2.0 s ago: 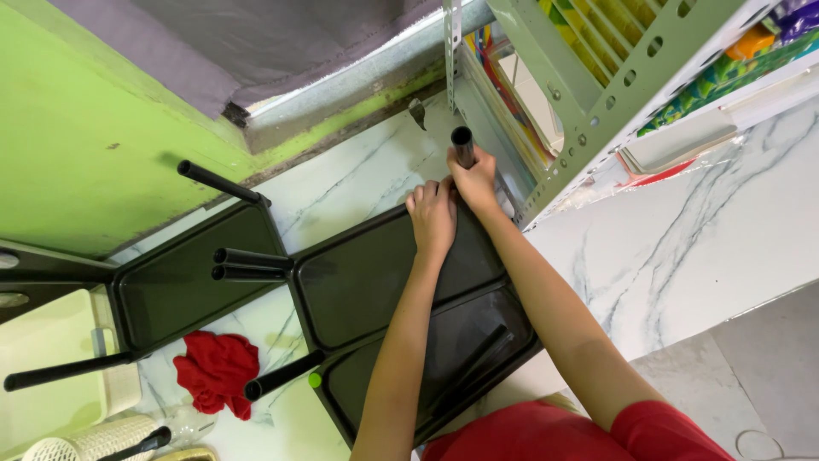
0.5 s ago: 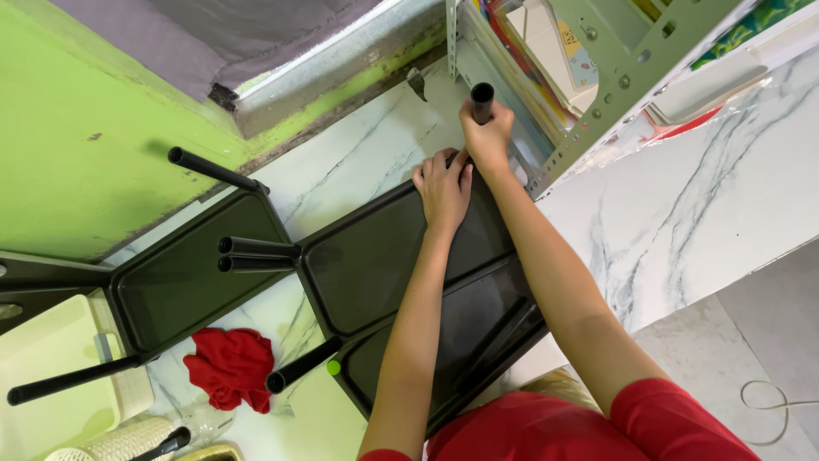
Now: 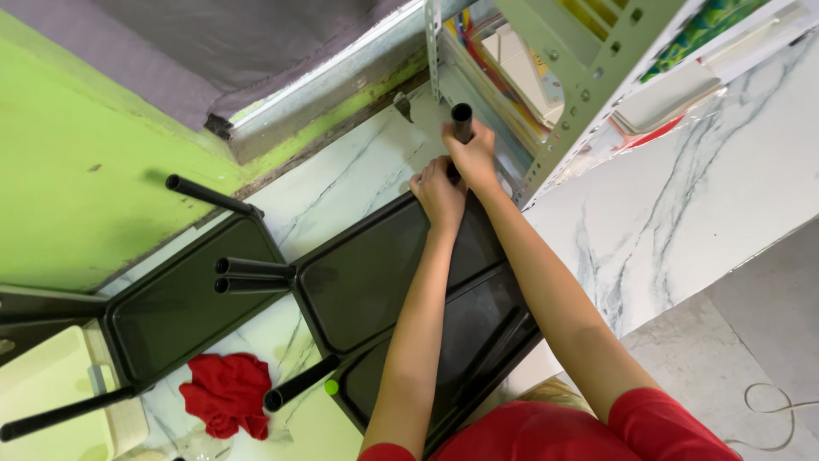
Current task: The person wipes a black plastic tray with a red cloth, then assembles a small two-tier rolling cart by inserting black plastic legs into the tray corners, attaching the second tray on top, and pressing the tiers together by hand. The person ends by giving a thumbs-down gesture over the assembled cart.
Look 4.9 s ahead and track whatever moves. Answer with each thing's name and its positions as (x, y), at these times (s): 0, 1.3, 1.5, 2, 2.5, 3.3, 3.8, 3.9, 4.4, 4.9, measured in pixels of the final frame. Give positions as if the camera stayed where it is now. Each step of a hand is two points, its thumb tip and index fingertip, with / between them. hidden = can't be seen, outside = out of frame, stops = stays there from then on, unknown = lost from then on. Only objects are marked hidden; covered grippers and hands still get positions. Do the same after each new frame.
black tray with upright legs: (386, 271) (386, 272) (387, 271) (384, 270) (388, 272) (386, 270) (387, 271) (387, 271) (388, 264) (411, 261)
left hand: (461, 172)/(454, 161) (467, 171)/(449, 161) (464, 172)/(450, 162) (457, 172)/(450, 168) (466, 169)/(449, 162) (462, 170)/(449, 160) (462, 174)/(449, 162) (456, 173)/(450, 164) (461, 172)/(451, 159) (499, 297)/(496, 280)
right hand: (448, 125)/(457, 133) (426, 141)/(436, 146) (426, 138)/(439, 149) (443, 125)/(450, 126) (423, 140)/(440, 148) (434, 127)/(447, 137) (437, 132)/(448, 145) (441, 130)/(450, 139) (459, 176)/(472, 148) (508, 255)/(508, 234)

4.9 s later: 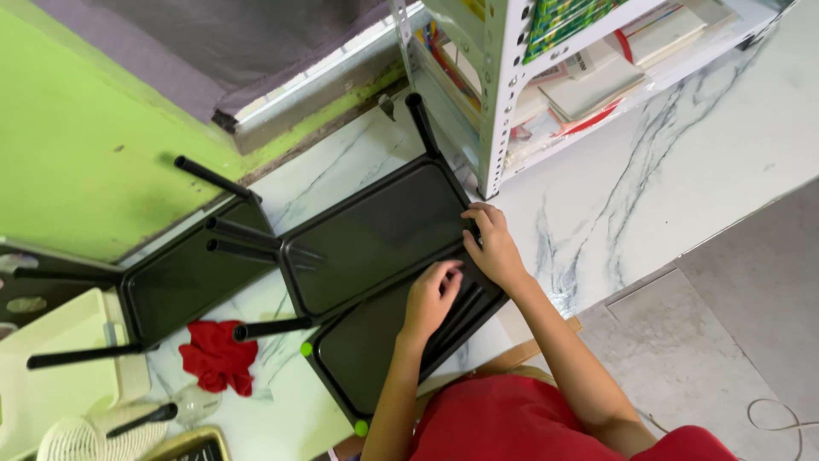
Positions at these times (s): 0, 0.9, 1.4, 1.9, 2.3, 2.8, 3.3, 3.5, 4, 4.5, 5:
black plastic tube leg: (454, 318) (495, 228) (484, 207) (474, 218) (479, 217) (473, 218) (474, 217) (474, 219) (472, 214) (479, 219) (476, 213)
left hand: (458, 276)/(456, 260) (492, 241)/(475, 212) (486, 237)/(471, 219) (473, 232)/(468, 222) (480, 232)/(469, 226) (477, 233)/(468, 226) (478, 230)/(465, 233) (479, 234)/(466, 228) (471, 233)/(467, 231) (481, 233)/(466, 229) (473, 235)/(469, 231)
right hand: (466, 236)/(466, 216) (485, 255)/(480, 238) (466, 214)/(471, 219) (460, 221)/(470, 221) (464, 226)/(464, 212) (454, 204)/(473, 219) (453, 231)/(467, 232) (450, 221)/(466, 225) (457, 206)/(465, 213) (454, 232)/(467, 231) (460, 205)/(465, 209)

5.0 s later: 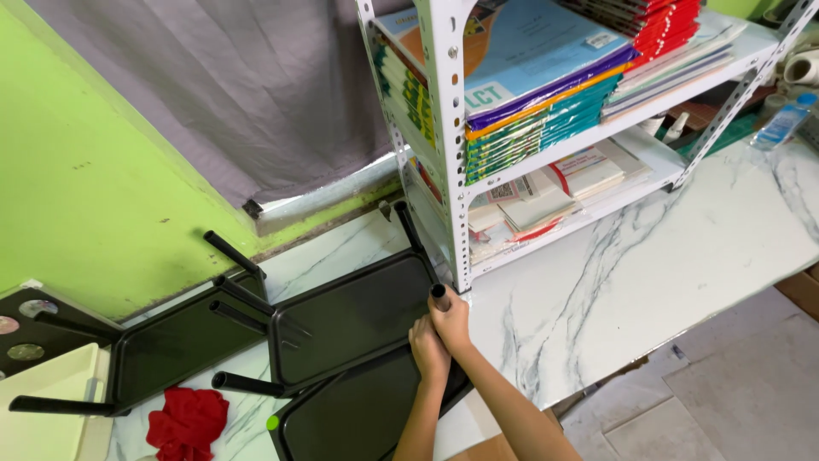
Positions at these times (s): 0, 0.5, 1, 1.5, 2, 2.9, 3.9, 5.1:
black tray with green corner caps: (365, 412) (365, 412) (365, 412) (365, 412) (365, 412) (376, 381) (404, 394) (396, 426)
left hand: (445, 324)/(440, 319) (452, 328)/(439, 322) (449, 328)/(439, 322) (446, 328)/(436, 322) (447, 332)/(437, 324) (424, 335)/(420, 324) (399, 321)/(408, 312) (267, 437)/(256, 416)
right hand: (431, 295)/(436, 298) (426, 318)/(434, 322) (424, 303)/(437, 311) (421, 306)/(435, 313) (420, 306)/(433, 314) (455, 332)/(461, 308) (494, 358)/(476, 328) (529, 351)/(507, 323)

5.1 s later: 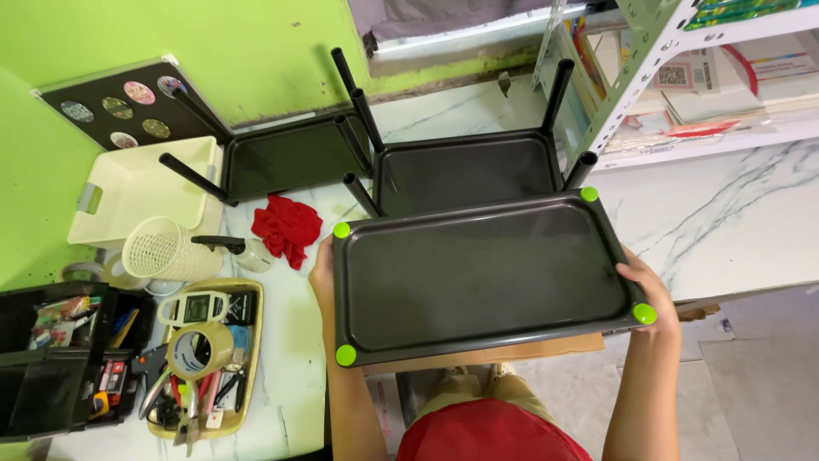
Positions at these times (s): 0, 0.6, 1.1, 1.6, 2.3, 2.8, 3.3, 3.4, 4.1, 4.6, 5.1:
black tray with green corner caps: (484, 277) (479, 178) (470, 105) (479, 109) (479, 129) (480, 127) (482, 128) (484, 133) (482, 135) stops
left hand: (350, 252)/(344, 232) (341, 162)/(339, 150) (343, 109)/(346, 105) (351, 110)/(352, 105) (346, 115)/(346, 103) (346, 115)/(343, 101) (342, 117)/(341, 98) (345, 117)/(345, 98) (348, 123)/(345, 105) stops
right hand: (622, 267)/(600, 241) (653, 153)/(617, 142) (614, 104)/(585, 95) (601, 120)/(595, 128) (551, 120)/(526, 106) (503, 109)/(478, 99) (543, 133)/(519, 124) (539, 143)/(517, 133) (515, 182)/(503, 168) (404, 181)/(401, 163) (394, 226)/(385, 196)

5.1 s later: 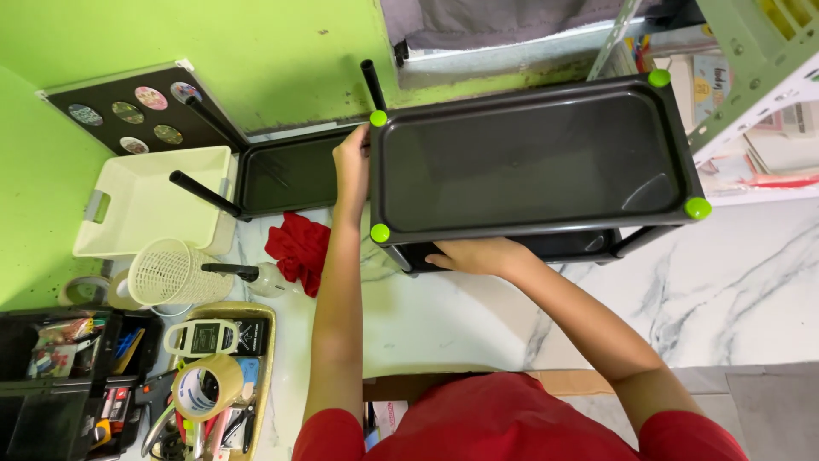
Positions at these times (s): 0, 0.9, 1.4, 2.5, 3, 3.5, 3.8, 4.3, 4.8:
black tray with green corner caps: (527, 159) (519, 155) (525, 156) (523, 157) (527, 167) (533, 170) (536, 170) (538, 149) (533, 139)
left hand: (378, 141)/(377, 121) (368, 138)/(367, 124) (365, 139)/(371, 124) (368, 150)/(360, 130) (358, 156)/(361, 145) (378, 145)/(359, 133) (380, 146)/(360, 132) (375, 183)/(355, 156) (356, 220)/(389, 211)
right hand: (430, 262)/(421, 228) (362, 127)/(379, 117) (355, 121)/(376, 123) (356, 129)/(374, 123) (360, 135)/(370, 137) (371, 141)/(373, 149) (374, 144)/(379, 148) (353, 151)/(351, 131) (339, 231)/(382, 230)

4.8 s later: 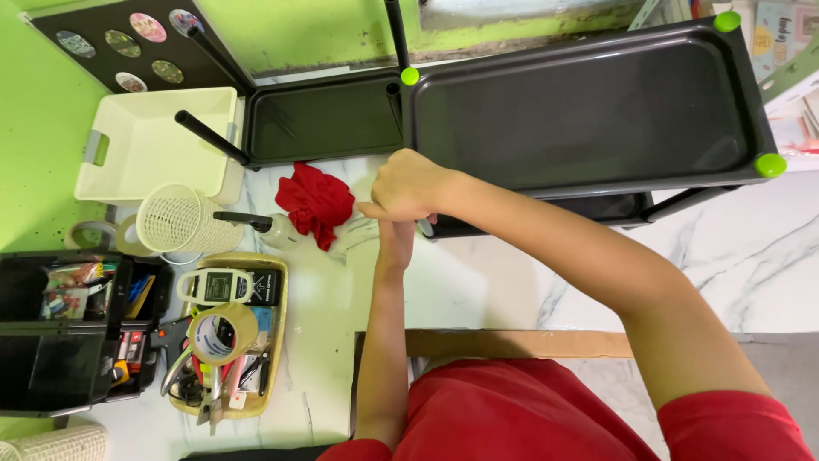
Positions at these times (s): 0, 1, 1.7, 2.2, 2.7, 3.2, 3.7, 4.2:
black plastic tube leg: (686, 201) (686, 201) (728, 224) (681, 228) (689, 240) (689, 240) (689, 240) hidden
black tray with green corner caps: (582, 113) (581, 115) (623, 143) (598, 139) (601, 147) (636, 168) (627, 180) (628, 152)
left hand: (379, 196)/(414, 187) (395, 176)/(429, 176) (616, 220)/(627, 199) (730, 227)/(792, 190) (731, 229)/(784, 197) (724, 250)/(757, 211) (633, 283)/(595, 252) (579, 324)/(531, 272)
right hand: (363, 210)/(407, 209) (358, 188)/(369, 194) (754, 218)/(799, 179) (686, 218)/(703, 201) (700, 227)/(725, 190) (753, 246)/(791, 196) (706, 276)/(774, 220) (671, 310)/(752, 258)

